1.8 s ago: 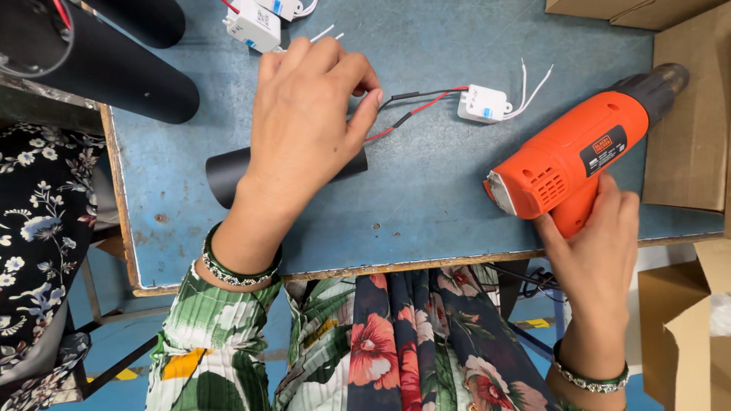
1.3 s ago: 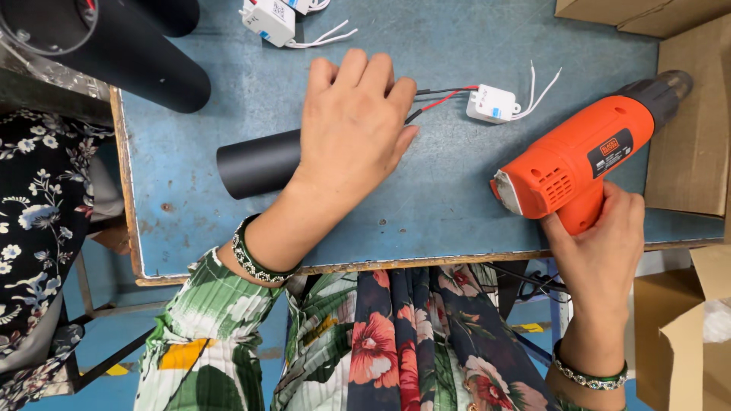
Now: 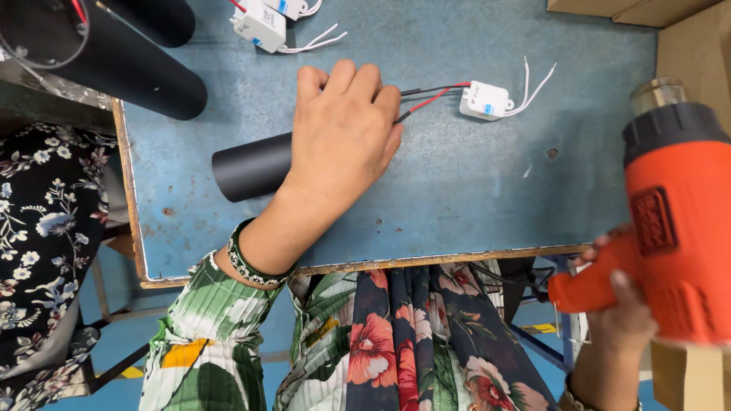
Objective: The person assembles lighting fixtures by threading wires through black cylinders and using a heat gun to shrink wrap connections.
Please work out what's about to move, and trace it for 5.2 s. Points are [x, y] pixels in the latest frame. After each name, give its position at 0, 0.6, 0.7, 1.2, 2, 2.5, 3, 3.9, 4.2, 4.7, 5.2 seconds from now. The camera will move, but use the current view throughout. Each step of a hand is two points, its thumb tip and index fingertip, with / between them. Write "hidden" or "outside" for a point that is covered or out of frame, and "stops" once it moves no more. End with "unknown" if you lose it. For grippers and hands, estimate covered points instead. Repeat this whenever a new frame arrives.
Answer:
orange heat gun: [680, 228] [610, 307] [594, 306] [586, 284] [593, 265] [595, 263] [597, 265] [591, 257] [609, 251] [579, 258] [596, 237]
left hand: [400, 128]/[387, 112] [402, 134]/[385, 112] [393, 140]/[377, 115] [385, 138]/[368, 121] [384, 142]/[361, 115] [375, 171]/[359, 110] stops
right hand: [610, 274]/[623, 241] [566, 330]/[599, 272] [563, 325]/[595, 267] [545, 308]/[573, 252] [531, 289]/[554, 234] [535, 289]/[548, 240] [533, 290]/[544, 240] [527, 289]/[533, 248] [545, 285]/[549, 246] [525, 291]/[531, 244] [537, 278]/[537, 247]

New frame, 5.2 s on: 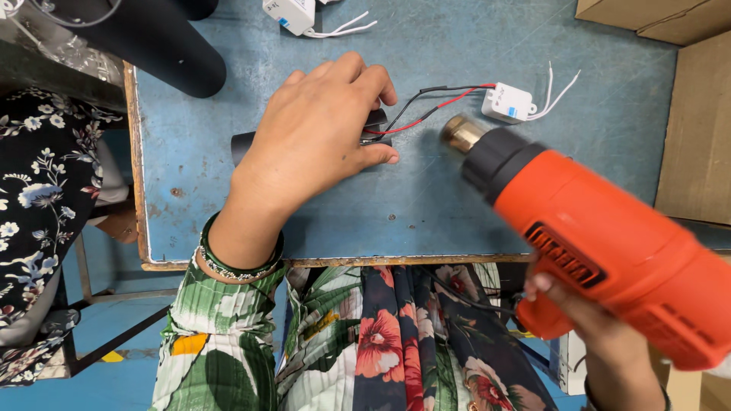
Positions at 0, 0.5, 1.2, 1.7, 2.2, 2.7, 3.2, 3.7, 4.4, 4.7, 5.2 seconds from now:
orange heat gun: [600, 242] [603, 229] [634, 217] [657, 181] [672, 175] [651, 161] [666, 158] [668, 165] [629, 161] [655, 155] [726, 224]
black cylinder housing with wires: [311, 146] [314, 146] [312, 147] [322, 174] [325, 170] [324, 171] [325, 170] [324, 170] [323, 171] [322, 171] [310, 157]
left hand: [393, 159]/[384, 101] [395, 161]/[387, 104] [394, 163]/[385, 104] [396, 186]/[411, 108] [407, 186]/[401, 116] [404, 187]/[395, 118] [406, 188]/[393, 122] [405, 188]/[391, 126] [402, 188]/[387, 122] [402, 188]/[389, 121] [363, 183]/[364, 113]
right hand: [539, 278]/[542, 249] [546, 276]/[551, 233] [577, 275]/[576, 236] [644, 271]/[625, 233] [653, 266]/[633, 221] [625, 248]/[607, 204] [638, 244]/[618, 207] [642, 258]/[617, 216] [597, 244]/[591, 196] [620, 252]/[613, 199] [705, 306]/[670, 267]

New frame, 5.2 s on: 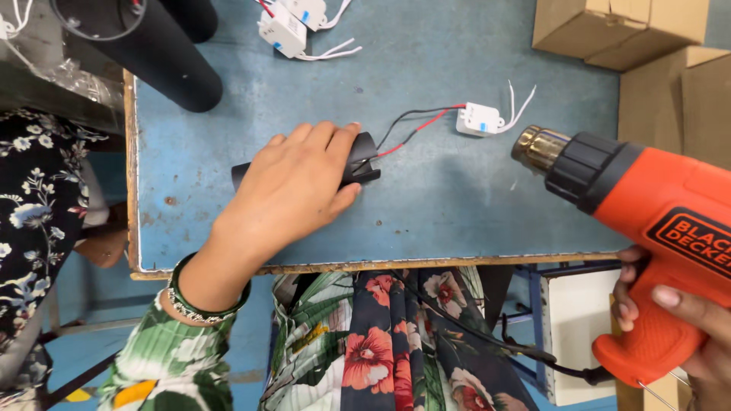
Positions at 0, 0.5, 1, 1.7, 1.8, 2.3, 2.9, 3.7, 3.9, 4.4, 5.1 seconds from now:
orange heat gun: [674, 223] [649, 236] [627, 275] [593, 295] [606, 294] [593, 309] [637, 293] [562, 183] [568, 195] [508, 156] [500, 149]
black cylinder housing with wires: [306, 171] [339, 186] [338, 192] [337, 195] [338, 195] [334, 195] [340, 193] [341, 188] [327, 209] [223, 163] [201, 149]
white LED driver module: [479, 119] [490, 123] [496, 176] [496, 176] [496, 176] [496, 176] [496, 176] [498, 182] [469, 192] [344, 188] [330, 169]
left hand: [355, 195]/[356, 131] [378, 215]/[384, 169] [412, 197]/[407, 175] [406, 171]/[406, 157] [408, 172]/[406, 153] [406, 175]/[402, 144] [406, 175]/[402, 144] [350, 207]/[363, 149] [332, 230]/[342, 164] [288, 177]/[241, 94] [273, 166]/[205, 116]
right hand: [664, 296]/[633, 263] [613, 305]/[599, 263] [596, 338]/[584, 297] [557, 347]/[555, 312] [568, 350]/[562, 317] [548, 371]/[553, 336] [614, 362]/[601, 329] [546, 224]/[572, 187] [553, 230]/[570, 192] [501, 216]/[538, 158] [528, 228]/[620, 173]

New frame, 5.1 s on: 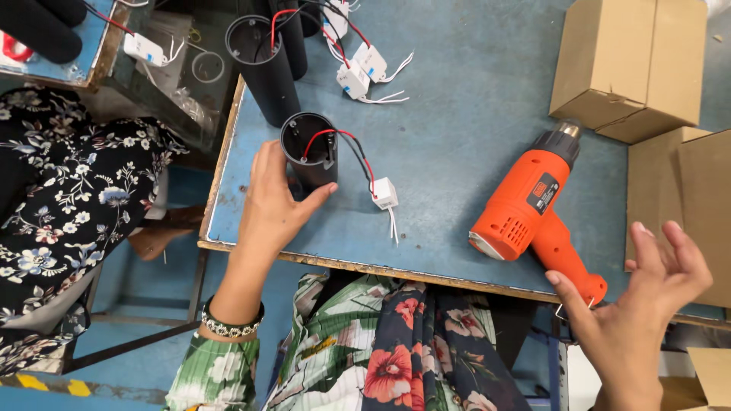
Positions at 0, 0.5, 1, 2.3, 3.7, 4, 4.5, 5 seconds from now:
black cylinder housing with wires: [311, 154] [341, 77] [372, 24] [413, 47] stops
white LED driver module: [384, 193] [386, 156] [393, 124] [390, 112] hidden hidden hidden [375, 124]
left hand: [337, 186]/[296, 141] [352, 127]/[315, 79] [364, 83]/[337, 23] [393, 118]/[367, 106] [399, 70]/[383, 52] [404, 45]/[386, 47] [407, 43]/[391, 42] [363, 34]/[355, 33]
right hand: [554, 271]/[639, 226] [534, 285]/[591, 253] [527, 285]/[572, 256] [554, 317]/[578, 311] [552, 314]/[571, 310] stops

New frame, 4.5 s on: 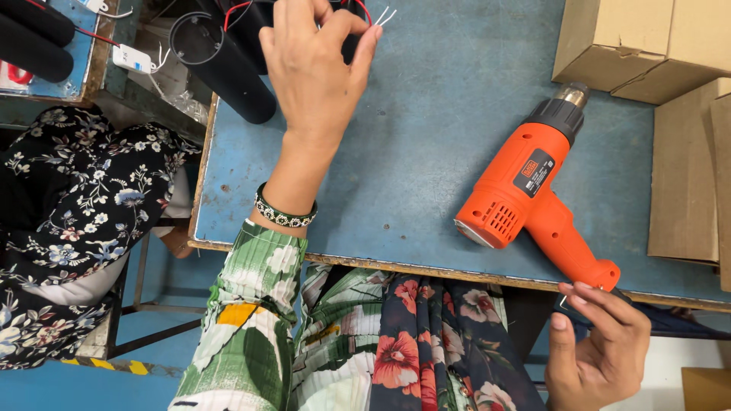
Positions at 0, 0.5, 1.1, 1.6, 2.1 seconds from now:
left hand: [376, 32]/[358, 33] [324, 28]/[318, 29] [354, 38]/[342, 39] unknown
right hand: [558, 306]/[577, 301] [556, 304]/[574, 299] [557, 306]/[575, 303] [560, 303]/[579, 300] [576, 309]/[598, 304]

